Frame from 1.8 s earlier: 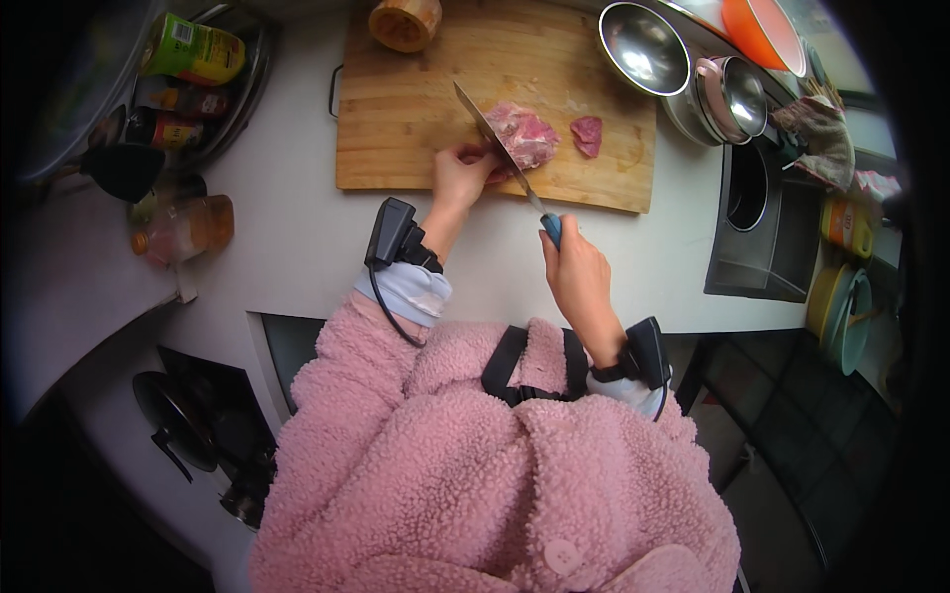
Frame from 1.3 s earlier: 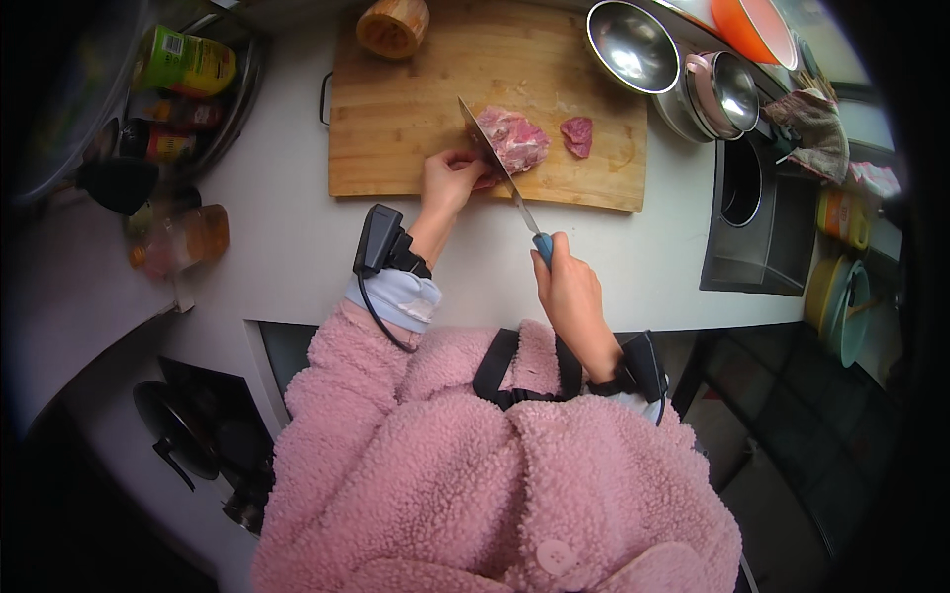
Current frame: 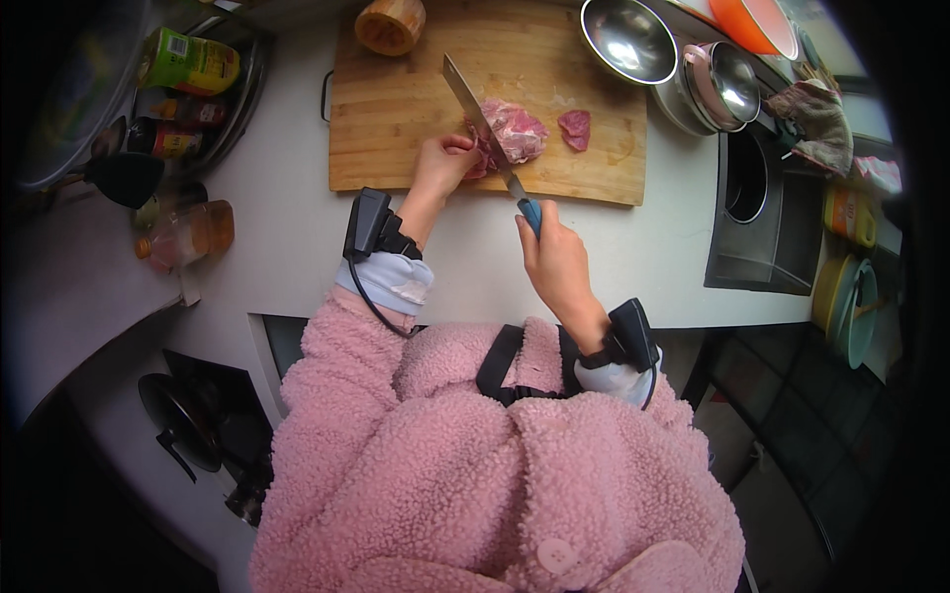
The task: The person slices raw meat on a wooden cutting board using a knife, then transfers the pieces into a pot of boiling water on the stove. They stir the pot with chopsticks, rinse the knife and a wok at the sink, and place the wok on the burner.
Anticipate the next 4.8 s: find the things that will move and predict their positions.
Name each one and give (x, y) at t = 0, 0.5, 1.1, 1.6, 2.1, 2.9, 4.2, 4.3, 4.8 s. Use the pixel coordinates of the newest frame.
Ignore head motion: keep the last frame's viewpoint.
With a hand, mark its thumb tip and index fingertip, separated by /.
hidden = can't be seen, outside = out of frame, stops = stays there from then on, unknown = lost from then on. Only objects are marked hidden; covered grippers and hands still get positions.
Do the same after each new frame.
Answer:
cleaver with blue handle: (490, 136) (483, 140) (501, 160) (487, 145) (492, 166) (488, 150) (574, 178) (611, 178) (670, 187)
small fatty scrap of raw meat: hidden hidden hidden hidden hidden hidden (460, 182) (491, 162) (539, 138)
left hand: (479, 149)/(475, 150) (479, 157)/(477, 157) (466, 159)/(467, 158) (483, 149)/(474, 159) (474, 162)/(473, 169) (481, 161)/(474, 170) (458, 169)/(474, 176) (488, 163)/(498, 165) (575, 143)/(576, 115)
right hand: (520, 222)/(540, 224) (511, 216)/(529, 217) (529, 233)/(548, 235) (520, 230)/(540, 232) (522, 238)/(540, 240) (531, 232)/(550, 231) (600, 270)/(607, 267) (629, 271)/(634, 271) (681, 270)/(683, 272)

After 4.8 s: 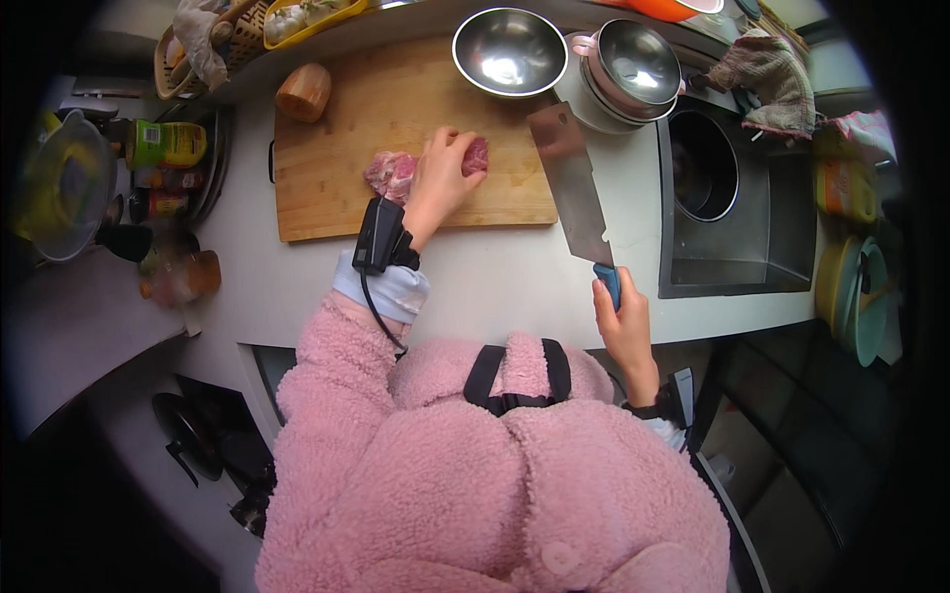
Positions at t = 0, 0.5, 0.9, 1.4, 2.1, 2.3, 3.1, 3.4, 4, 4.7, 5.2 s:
cleaver with blue handle: (576, 196) (577, 181) (573, 182) (581, 183) (577, 182) (579, 182) (579, 178) (582, 179) (555, 197) (537, 229) (529, 235)
large chunk of raw meat: (393, 175) (393, 175) (393, 175) (393, 175) (393, 175) (393, 175) (393, 175) (393, 175) (424, 162) (378, 144) (391, 154)
small fatty scrap of raw meat: (421, 176) (477, 141) (464, 133) (490, 140) (495, 142) (499, 137) (493, 136) (492, 132) (462, 146) stops
left hand: (477, 168)/(475, 140) (463, 141)/(466, 134) (462, 139)/(465, 129) (492, 155)/(477, 124) (473, 137)/(477, 119) (489, 147)/(488, 120) (487, 143)/(485, 132) (480, 130)/(471, 127) (427, 176)/(415, 161) (362, 149)/(368, 138) (361, 150)/(388, 135)
right hand: (595, 283)/(602, 284) (599, 266)/(606, 266) (599, 267)/(606, 267) (603, 266)/(610, 268) (604, 264)/(611, 268) (606, 264)/(612, 268) (607, 264)/(613, 262) (608, 264)/(615, 263) (586, 282)/(595, 281) (554, 314)/(565, 313) (547, 320)/(559, 323)

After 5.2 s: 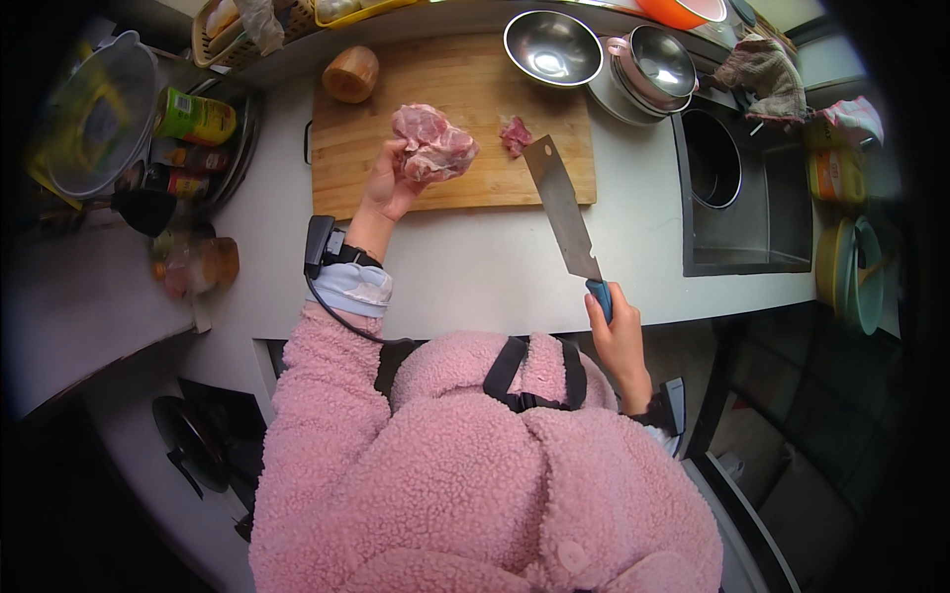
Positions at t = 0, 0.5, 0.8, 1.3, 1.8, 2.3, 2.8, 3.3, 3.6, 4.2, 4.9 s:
cleaver with blue handle: (566, 219) (566, 223) (560, 221) (560, 220) (555, 217) (549, 215) (546, 214) (548, 210) (531, 208) (509, 181) (509, 170)
large chunk of raw meat: (432, 144) (448, 144) (438, 144) (429, 137) (438, 139) (438, 164) (438, 155) (455, 156) (462, 177) (459, 180) (455, 149)
left hand: (400, 139)/(424, 129) (416, 131)/(437, 128) (407, 134)/(425, 131) (386, 139)/(410, 115) (421, 156)/(425, 131) (417, 183)/(427, 166) (435, 186)/(428, 176) (429, 160)/(430, 163) (431, 187)/(432, 191) (447, 194)/(446, 193) (458, 173)/(452, 169)
right hand: (589, 297)/(597, 300) (587, 301)/(594, 298) (585, 298)/(591, 296) (586, 296)/(591, 292) (582, 293)/(588, 290) (577, 289)/(583, 286) (575, 288)/(582, 288) (577, 284)/(583, 282) (566, 278)/(571, 274) (538, 256)/(547, 258) (540, 246)/(549, 246)

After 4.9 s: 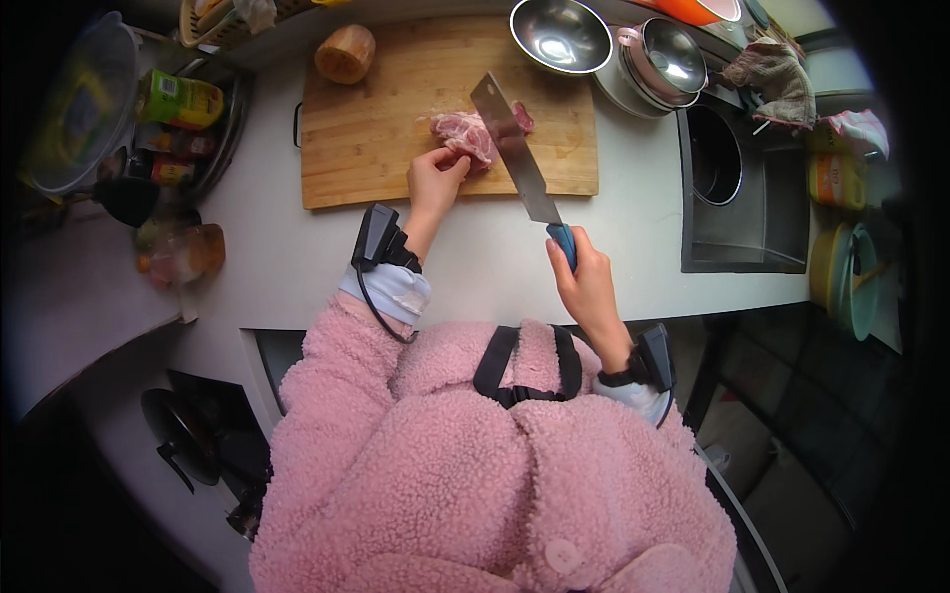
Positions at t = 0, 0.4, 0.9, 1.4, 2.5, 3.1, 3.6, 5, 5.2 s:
cleaver with blue handle: (521, 163) (464, 150) (434, 157) (414, 176) (424, 198) (412, 205) (393, 179) stops
large chunk of raw meat: (465, 138) (465, 142) (451, 151) (431, 163) (415, 173) (410, 183) (409, 171) stops
left hand: (467, 161)/(461, 157) (469, 163)/(458, 158) (455, 176)/(452, 179) (437, 186)/(434, 194) (409, 204)/(408, 208) (404, 215)/(401, 220) (395, 201)/(394, 202) (403, 199)/(405, 203) (399, 206)/(403, 210)
right hand: (550, 243)/(559, 243) (526, 205)/(544, 198) (501, 202)/(518, 193) (482, 210)/(497, 198) (481, 235)/(495, 224) (476, 241)/(491, 229) (455, 215)/(472, 206) (461, 222)/(476, 209) (462, 220)/(476, 208)

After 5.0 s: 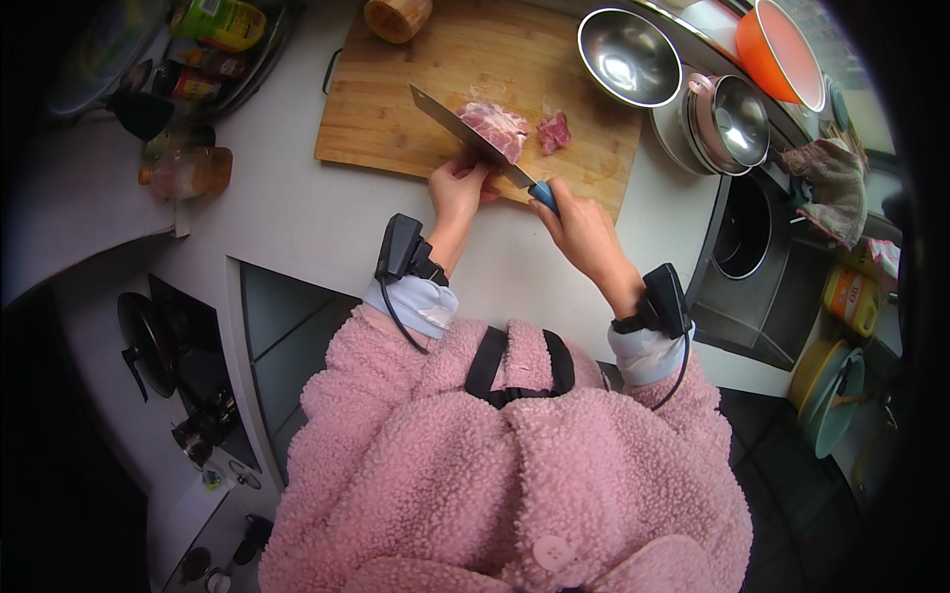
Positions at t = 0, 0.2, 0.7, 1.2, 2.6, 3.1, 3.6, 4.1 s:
cleaver with blue handle: (482, 148) (484, 143) (488, 145) (511, 175) (482, 139) (509, 182) (505, 164) (496, 162)
left hand: (484, 158)/(485, 161) (478, 163)/(481, 167) (478, 163)/(485, 171) (474, 167)/(480, 172) (483, 167)/(480, 166) (477, 169)/(477, 170) (465, 167)/(468, 168) (476, 168)/(472, 173)
right hand: (536, 206)/(555, 198) (537, 205)/(555, 197) (536, 212)/(555, 207) (552, 233)/(569, 230) (522, 209)/(543, 207) (536, 245)/(554, 241) (542, 234)/(559, 232) (535, 230)/(551, 224)

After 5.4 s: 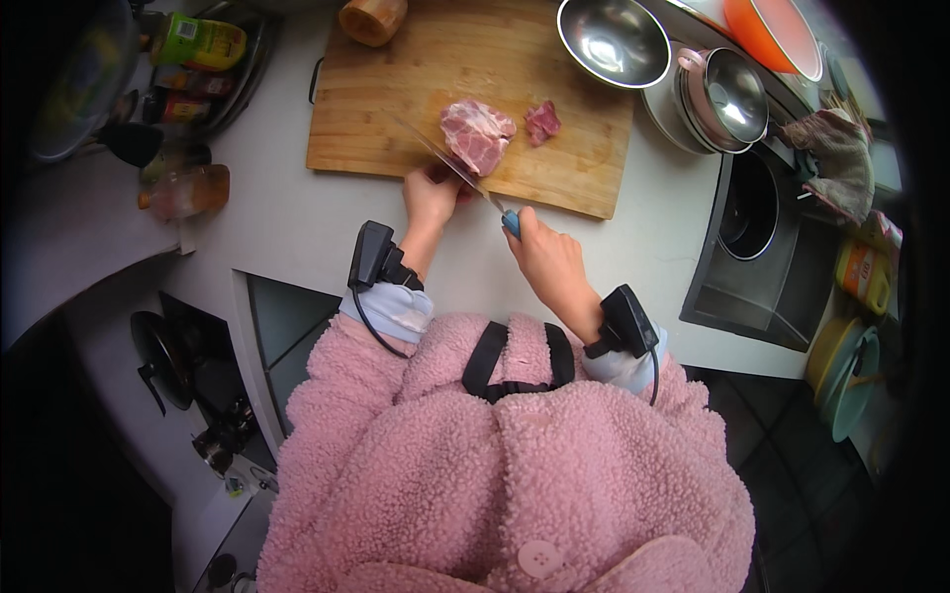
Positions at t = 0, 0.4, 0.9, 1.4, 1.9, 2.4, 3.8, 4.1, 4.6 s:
cleaver with blue handle: (453, 165) (446, 158) (467, 164) (475, 176) (476, 181) (469, 180) (467, 159) (457, 157) (473, 153)
right hand: (511, 234)/(531, 233) (504, 228)/(523, 226) (516, 223)/(539, 220) (519, 231)/(541, 229) (522, 240)/(544, 237) (525, 242)/(547, 239) (514, 228)/(535, 229) (503, 217)/(525, 215) (518, 218)/(541, 217)

